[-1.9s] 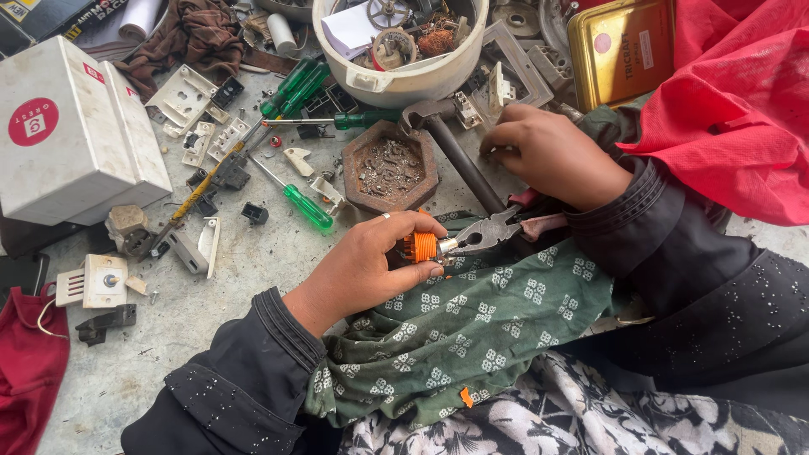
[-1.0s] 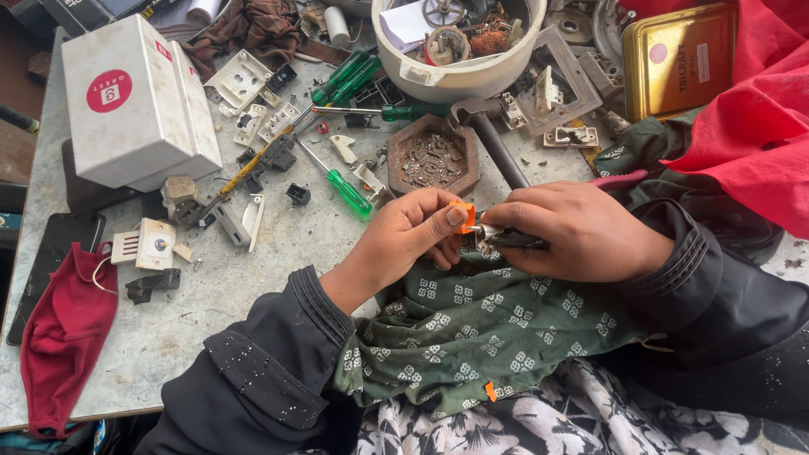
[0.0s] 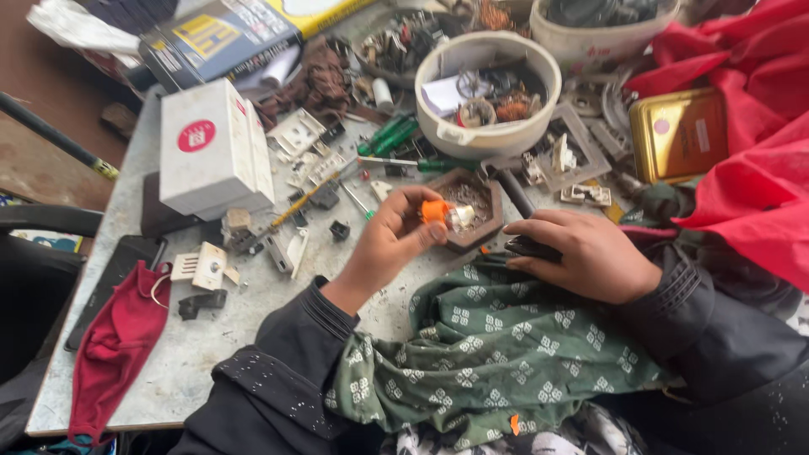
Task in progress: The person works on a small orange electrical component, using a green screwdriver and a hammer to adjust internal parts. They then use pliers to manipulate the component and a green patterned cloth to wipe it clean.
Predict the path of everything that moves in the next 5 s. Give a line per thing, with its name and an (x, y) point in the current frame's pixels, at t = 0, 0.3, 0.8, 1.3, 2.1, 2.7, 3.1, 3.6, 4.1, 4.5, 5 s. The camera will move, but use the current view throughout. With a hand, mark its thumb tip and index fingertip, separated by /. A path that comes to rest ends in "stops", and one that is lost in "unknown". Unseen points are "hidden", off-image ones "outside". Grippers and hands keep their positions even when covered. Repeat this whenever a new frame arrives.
small orange electrical component: (436, 212) (477, 241) (466, 240) (483, 271) (474, 275) (474, 282) (470, 277) (463, 278) (465, 276) (466, 279) (471, 285)
left hand: (434, 228)/(433, 199) (478, 260)/(477, 226) (472, 251)/(470, 229) (473, 283)/(479, 258) (461, 272)/(469, 262) (460, 286)/(472, 273) (460, 290)/(468, 273) (450, 279)/(458, 276) (451, 287)/(458, 269) (454, 296)/(460, 273) (461, 301)/(467, 269)
right hand: (516, 270)/(507, 226) (504, 278)/(502, 225) (506, 285)/(494, 232) (513, 288)/(509, 263) (509, 297)/(497, 275) (507, 305)/(500, 282) (506, 308)/(502, 281) (513, 297)/(496, 278) (514, 297)/(502, 277) (507, 301)/(499, 278) (511, 306)/(507, 284)

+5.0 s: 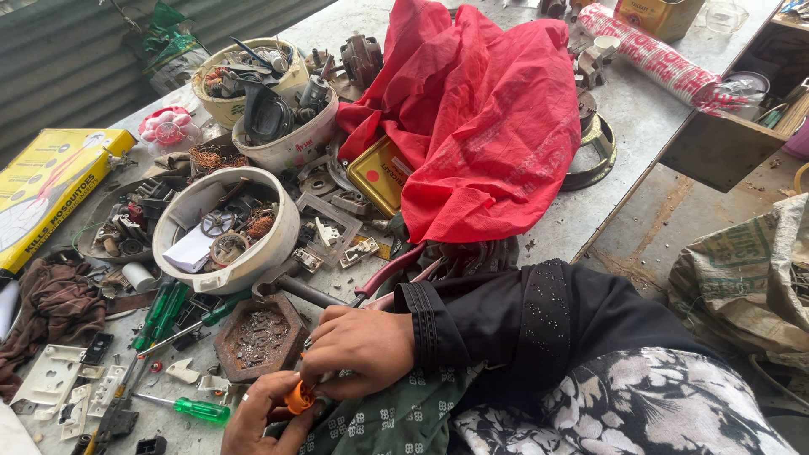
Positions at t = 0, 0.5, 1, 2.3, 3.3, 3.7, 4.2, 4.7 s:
left hand: (315, 409)/(299, 378) (317, 406)/(299, 374) (300, 400)/(311, 401) (317, 412)/(302, 374) (315, 418)/(303, 381) (318, 422)/(313, 389) (314, 416)/(311, 387) (286, 401)/(304, 392)
right hand: (329, 398)/(313, 384) (340, 400)/(307, 382) (331, 387)/(299, 394) (325, 376)/(296, 370) (333, 393)/(295, 372) (331, 401)/(310, 384) (331, 394)/(309, 389) (324, 395)/(300, 382)

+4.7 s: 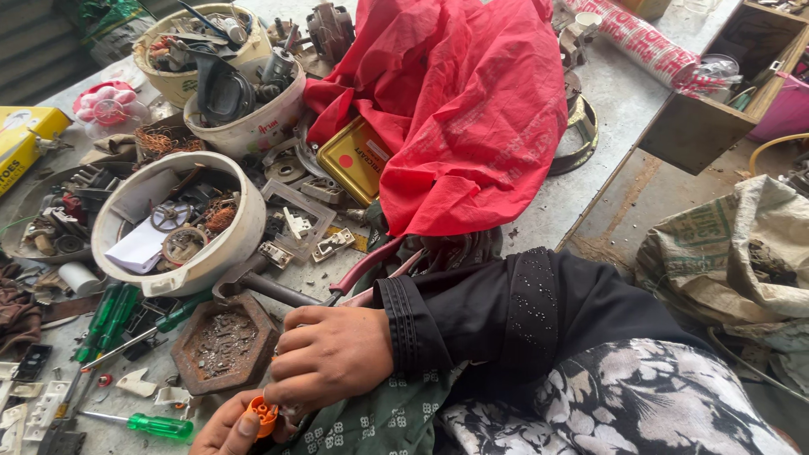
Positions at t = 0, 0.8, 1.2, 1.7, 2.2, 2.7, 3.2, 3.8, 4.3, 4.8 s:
small orange electrical component: (262, 415) (269, 415) (274, 421) (281, 413) (275, 415) (285, 416) (287, 420) (258, 403) (265, 407) (255, 411)
left hand: (255, 409)/(275, 397) (268, 419)/(271, 390) (265, 417)/(287, 402) (295, 431)/(285, 397) (278, 422)/(281, 394) (293, 428)/(288, 398) (299, 433)/(284, 399) (274, 416)/(256, 382) (281, 423)/(265, 387) (279, 417)/(264, 383)
right hand: (298, 410)/(270, 397) (302, 413)/(260, 405) (303, 406)/(274, 401) (310, 414)/(307, 384) (314, 424)/(262, 402) (309, 411)/(299, 392) (305, 410)/(321, 385) (300, 397)/(258, 381) (301, 411)/(278, 379) (297, 406)/(263, 367)

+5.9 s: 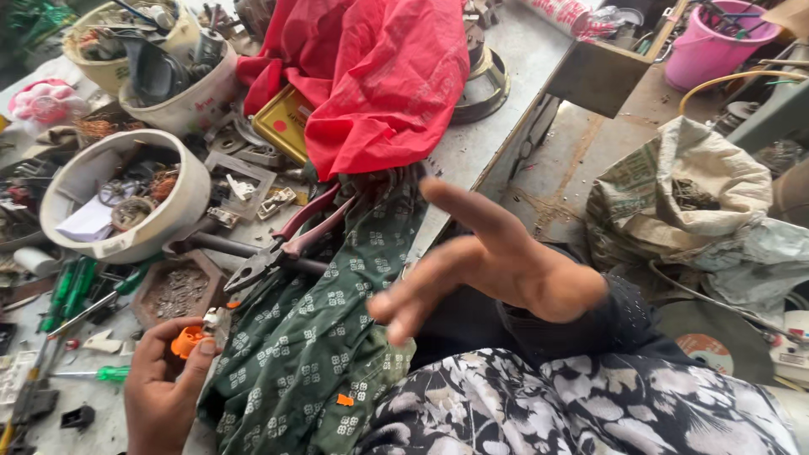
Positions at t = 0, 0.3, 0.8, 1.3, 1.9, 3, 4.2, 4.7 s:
small orange electrical component: (192, 340) (164, 358) (165, 325) (171, 331) (178, 338) (169, 337) (184, 344) (194, 349)
left hand: (204, 349)/(193, 327) (186, 358)/(167, 337) (191, 327)/(161, 310) (208, 340)/(190, 314) (207, 338)/(185, 317) (188, 350)/(174, 327) (202, 356)/(206, 344) (216, 350)/(217, 336)
right hand: (577, 273)/(428, 190) (482, 278)/(464, 194) (313, 345)/(250, 258) outside (204, 342)/(139, 354) (207, 307)/(169, 305) (217, 310)/(182, 311) (212, 310)/(172, 313)

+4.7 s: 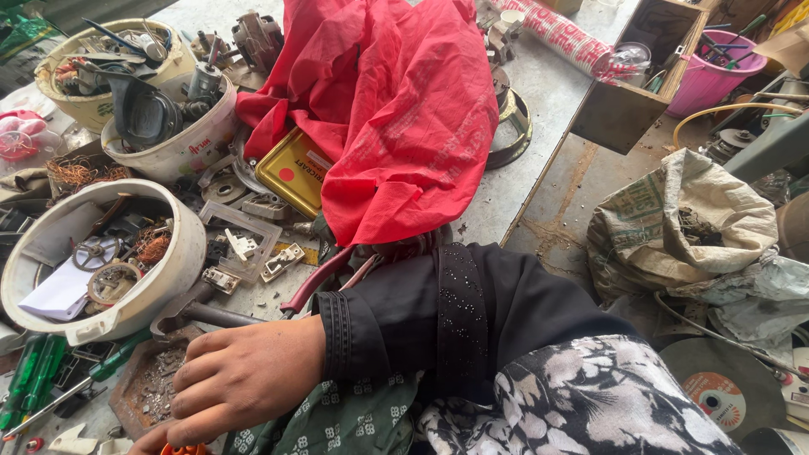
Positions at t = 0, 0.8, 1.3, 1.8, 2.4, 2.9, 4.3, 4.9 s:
small orange electrical component: (186, 449) outside outside outside (81, 444) (114, 437) (108, 435) outside
pink-handled pliers: hidden hidden hidden hidden hidden hidden (190, 321) (200, 420)
left hand: (210, 429)/(211, 410) outside/(155, 432) outside/(92, 446) outside/(105, 433) (115, 451)/(58, 433) (133, 453)/(104, 422) (120, 444)/(89, 423) outside/(45, 450)
right hand: (212, 427)/(163, 438) (195, 430)/(131, 433) (186, 411)/(131, 403) (193, 413)/(136, 408) (185, 392)/(138, 390) (188, 421)/(103, 406) (244, 287)/(213, 271) (246, 438)/(222, 419)

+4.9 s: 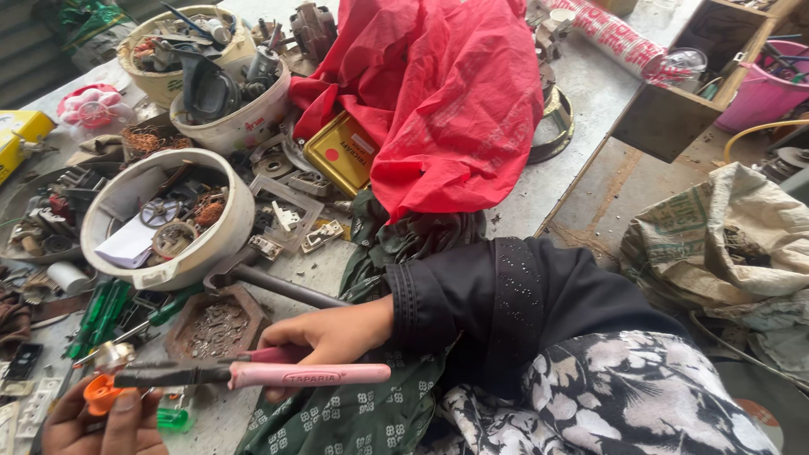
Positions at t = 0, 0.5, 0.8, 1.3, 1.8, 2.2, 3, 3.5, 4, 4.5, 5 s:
small orange electrical component: (106, 391) (130, 394) (134, 390) (122, 393) (137, 374) (150, 357) (144, 375) (119, 325) (143, 307) (144, 340) (131, 362)
pink-handled pliers: (240, 372) (237, 372) (232, 362) (230, 370) (260, 347) (239, 345) (241, 364) (226, 318) (243, 295) (247, 303) (247, 313)
left hand: (125, 393)/(104, 381) (149, 390)/(152, 366) (158, 407)/(175, 378) (171, 361)/(157, 336) (163, 388)/(117, 364) (177, 367)/(130, 350) (169, 373)/(127, 365) (79, 315)/(147, 320) (156, 319)/(135, 306) (187, 326)/(155, 317) (189, 365)/(180, 346)
right hand: (282, 390)/(260, 373) (284, 390)/(266, 367) (276, 393)/(263, 372) (276, 396)/(267, 375) (274, 378)/(248, 354) (269, 303)/(247, 358) (276, 412)/(240, 370) (274, 365)/(240, 313) (275, 330)/(243, 281) (275, 325)/(249, 285) (278, 320)/(251, 290)

